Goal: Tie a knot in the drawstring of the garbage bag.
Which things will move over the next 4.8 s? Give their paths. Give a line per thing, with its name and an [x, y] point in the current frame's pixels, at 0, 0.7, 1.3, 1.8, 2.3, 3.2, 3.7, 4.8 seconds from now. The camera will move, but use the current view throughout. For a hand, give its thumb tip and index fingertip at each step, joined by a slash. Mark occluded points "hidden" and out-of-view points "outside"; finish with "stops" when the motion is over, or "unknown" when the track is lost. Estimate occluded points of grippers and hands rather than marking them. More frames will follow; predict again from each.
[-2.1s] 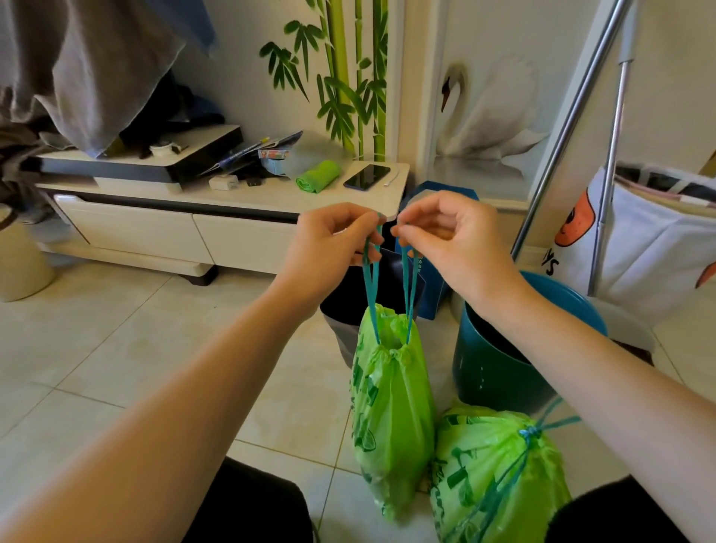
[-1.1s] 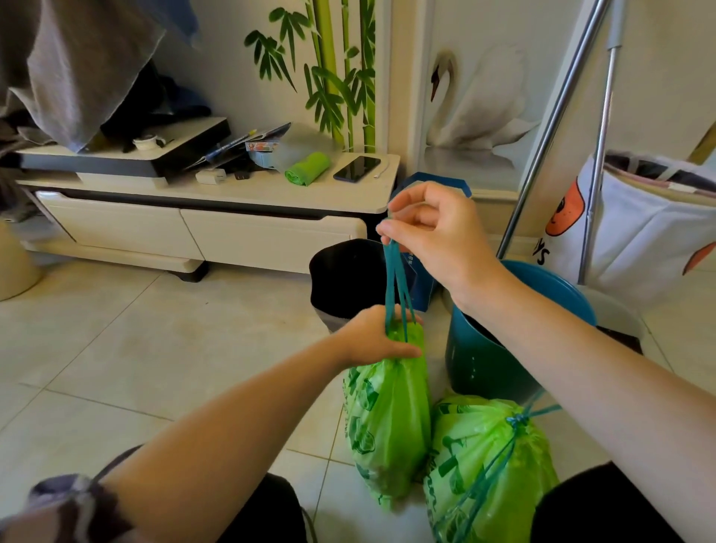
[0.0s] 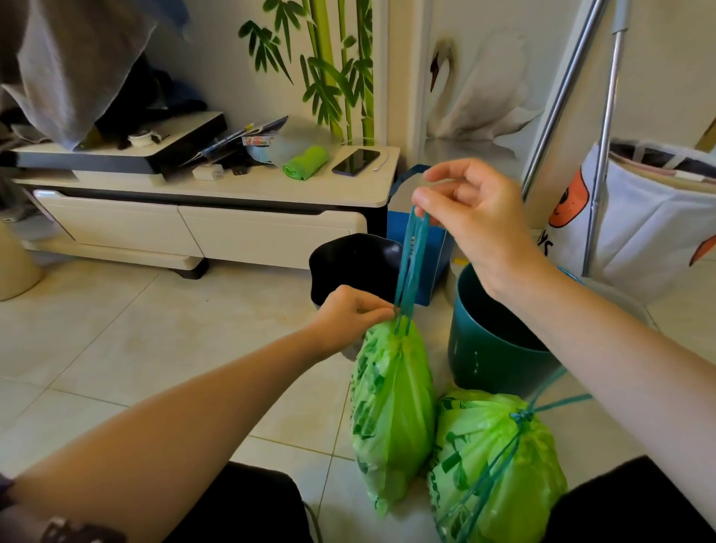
left hand: [392, 313]/[395, 309] [398, 305]/[401, 319] [379, 314]/[375, 334] [405, 329]/[399, 352] [366, 299]/[362, 320] [363, 328]/[368, 324] [369, 315]/[357, 320] [366, 318]/[358, 319]
right hand: [419, 194]/[425, 179] [431, 197]/[433, 184] [418, 208]/[419, 204] [424, 223]/[428, 212] [405, 321]/[418, 339] [365, 329]/[366, 322] [375, 320]/[369, 311] [395, 292]/[392, 289]

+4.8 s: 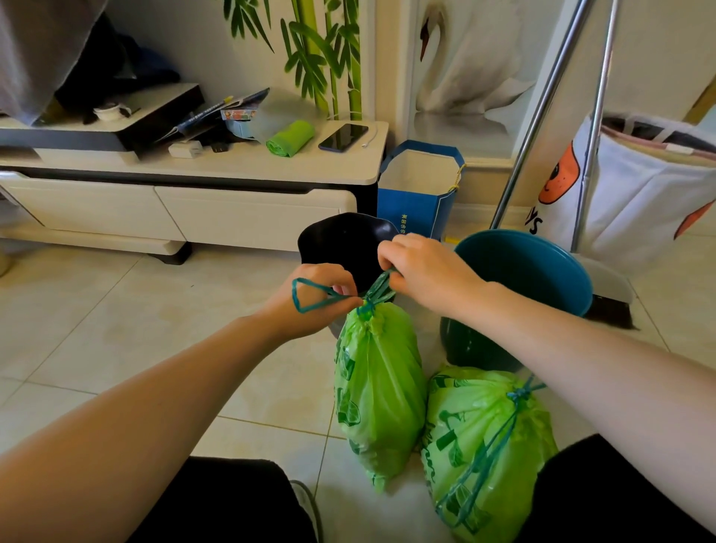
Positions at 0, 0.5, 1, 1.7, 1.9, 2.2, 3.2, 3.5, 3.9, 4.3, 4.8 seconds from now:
green drawstring garbage bag: [380, 390] [380, 394] [378, 387] [387, 391] [392, 391] [401, 386] [399, 398] [398, 402] [397, 402] [397, 400] [407, 380]
green drawstring garbage bag: [488, 453] [488, 453] [488, 453] [488, 453] [488, 453] [488, 453] [510, 474] [500, 488] [494, 489] [504, 485] [514, 427]
left hand: [362, 298]/[353, 299] [335, 324]/[332, 328] [300, 262]/[297, 272] [350, 210]/[365, 204] [393, 227]/[408, 242] [423, 203]/[444, 230] [431, 226]/[436, 222] [419, 229]/[425, 224] [425, 232]/[430, 226] [424, 233]/[431, 227] [451, 211]/[459, 218]
right hand: [391, 270]/[388, 268] [437, 272]/[437, 278] [438, 229]/[443, 245] [397, 221]/[385, 210] [412, 224]/[404, 207] [437, 237]/[429, 230] [547, 364]/[551, 375] [483, 460]/[481, 459] [484, 462]/[468, 437] [459, 399]/[468, 401] [491, 216]/[509, 226]

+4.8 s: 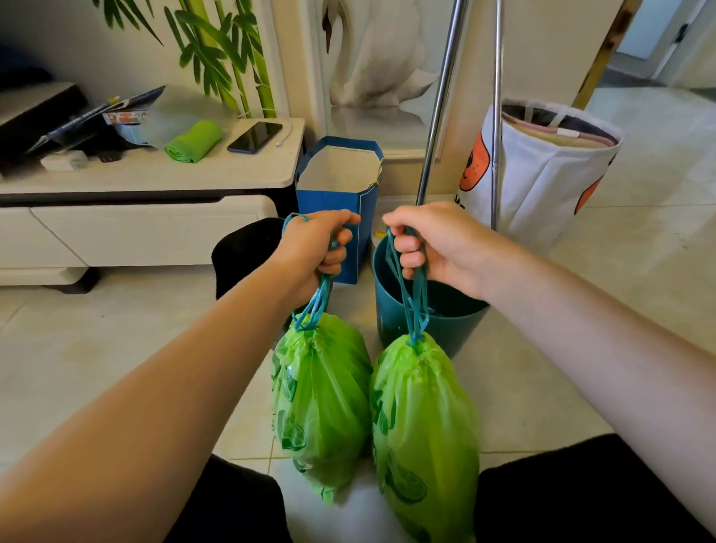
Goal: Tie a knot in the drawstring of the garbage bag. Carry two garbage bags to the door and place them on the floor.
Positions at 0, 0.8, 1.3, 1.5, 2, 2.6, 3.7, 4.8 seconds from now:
green drawstring garbage bag: [321, 401] [356, 245] outside outside hidden hidden hidden hidden
green drawstring garbage bag: [425, 434] [448, 335] [631, 216] hidden hidden hidden hidden hidden
left hand: [349, 215]/[360, 222] [348, 217]/[342, 222] [430, 1]/outside unknown
right hand: [383, 219]/[398, 230] [427, 218]/[430, 217] outside unknown

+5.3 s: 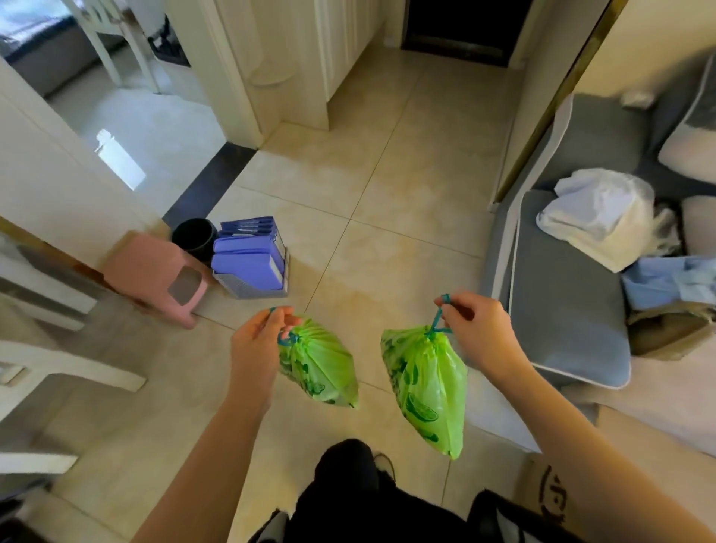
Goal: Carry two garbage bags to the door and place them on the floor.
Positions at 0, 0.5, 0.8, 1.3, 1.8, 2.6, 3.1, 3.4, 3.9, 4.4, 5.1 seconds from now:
green drawstring garbage bag: [319, 363] [352, 200] [373, 135] [405, 43] outside outside outside outside outside outside outside
green drawstring garbage bag: [426, 385] [434, 203] [441, 138] [456, 60] [457, 6] outside outside outside outside outside outside
left hand: [277, 313]/[294, 313] [337, 166]/[346, 167] [355, 104]/[362, 105] [388, 23]/[394, 20] outside outside outside outside outside outside outside
right hand: [448, 306]/[435, 304] [460, 145]/[458, 158] [464, 91]/[462, 102] [471, 24]/[468, 32] outside outside outside outside outside outside outside

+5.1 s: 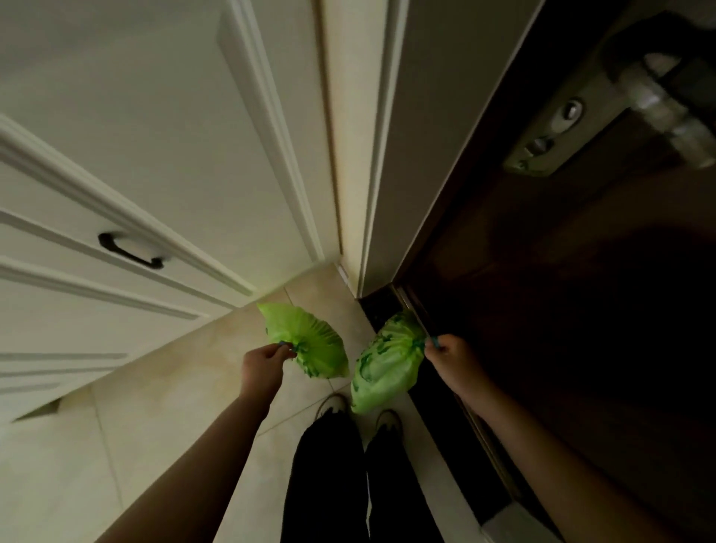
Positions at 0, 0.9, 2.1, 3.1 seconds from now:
green drawstring garbage bag: [309, 339] [323, 292] [327, 282] [323, 284]
green drawstring garbage bag: [387, 363] [358, 312] [358, 320] [356, 318]
left hand: [290, 349]/[296, 349] [322, 279]/[327, 282] [325, 290]/[323, 287] [314, 292]/[313, 288]
right hand: [427, 344]/[433, 361] [396, 265]/[391, 258] [413, 286]/[406, 287] [394, 279]/[390, 280]

